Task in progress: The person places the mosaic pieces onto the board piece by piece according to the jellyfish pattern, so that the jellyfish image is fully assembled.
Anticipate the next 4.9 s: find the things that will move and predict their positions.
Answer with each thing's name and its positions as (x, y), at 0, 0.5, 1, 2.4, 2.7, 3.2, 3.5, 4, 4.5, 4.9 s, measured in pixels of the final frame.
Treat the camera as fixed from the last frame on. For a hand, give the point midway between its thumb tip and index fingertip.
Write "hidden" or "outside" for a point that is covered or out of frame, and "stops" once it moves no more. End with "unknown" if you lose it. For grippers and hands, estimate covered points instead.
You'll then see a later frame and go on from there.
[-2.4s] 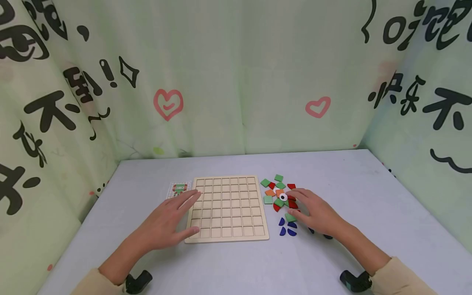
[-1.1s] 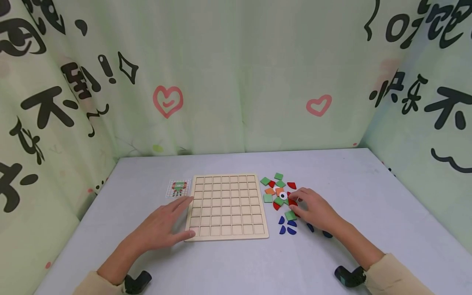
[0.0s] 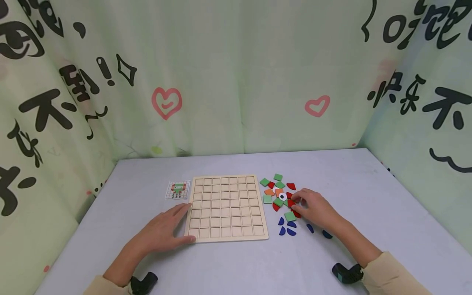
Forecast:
red quarter-circle tile: (291, 203) (291, 203) (291, 203) (272, 196) (267, 195) (262, 193) (260, 192) (257, 190) (255, 189) (251, 190)
right hand: (296, 203) (295, 204) (294, 204) (275, 197) (271, 196) (266, 194) (264, 193) (261, 190) (259, 189) (256, 189)

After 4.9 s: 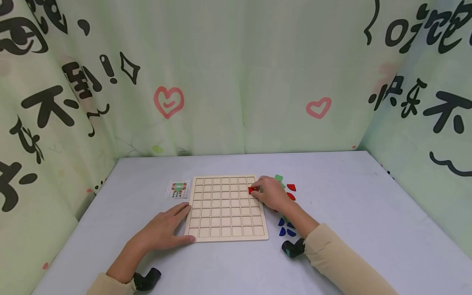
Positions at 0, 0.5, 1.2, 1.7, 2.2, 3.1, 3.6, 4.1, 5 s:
green square tile: (266, 201) (266, 201) (266, 201) (266, 201) (266, 201) (266, 201) (267, 201) (266, 201) (260, 193)
right hand: (257, 190) (256, 189) (251, 187) (249, 186) (257, 187) (270, 197) (272, 199) (271, 200) (265, 192)

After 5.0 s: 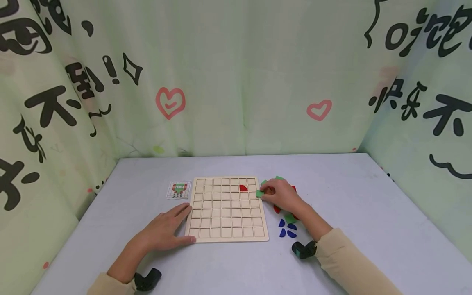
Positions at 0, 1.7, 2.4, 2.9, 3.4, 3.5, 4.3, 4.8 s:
green square tile: (260, 194) (241, 190) (234, 188) stops
right hand: (265, 193) (249, 189) (242, 188) (243, 189) (255, 186) (260, 186) (270, 185) (270, 184)

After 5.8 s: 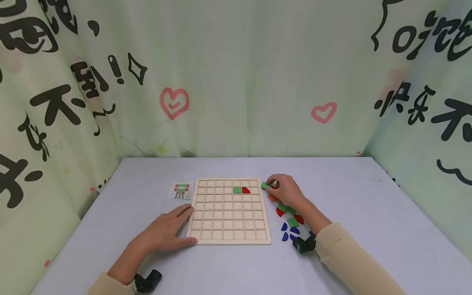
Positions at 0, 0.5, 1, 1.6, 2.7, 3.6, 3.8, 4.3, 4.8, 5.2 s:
green square tile: (265, 186) (256, 190) (250, 190) (244, 190) (235, 190) (228, 190) stops
right hand: (271, 186) (263, 189) (257, 191) (252, 190) (244, 190) (236, 191) (235, 191) (241, 190) (251, 189) (260, 188)

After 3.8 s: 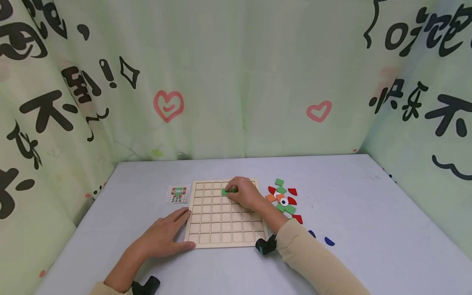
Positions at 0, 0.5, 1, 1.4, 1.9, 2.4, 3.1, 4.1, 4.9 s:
green square tile: (281, 190) (281, 190) (281, 190) (281, 190) (281, 190) (281, 190) (280, 190) (274, 190) (261, 192)
right hand: (233, 192) (239, 192) (248, 190) (257, 188) (270, 187) (283, 187) (286, 189) (280, 190) (266, 191)

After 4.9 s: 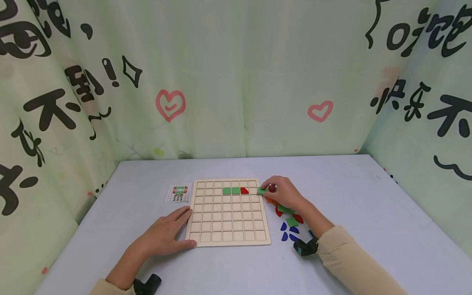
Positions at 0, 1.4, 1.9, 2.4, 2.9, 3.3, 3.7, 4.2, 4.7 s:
green square tile: (262, 192) (238, 192) (231, 191) (225, 192) (219, 191) stops
right hand: (267, 190) (246, 191) (240, 191) (233, 191) (227, 192) (226, 191) (226, 191) (227, 191) (240, 190)

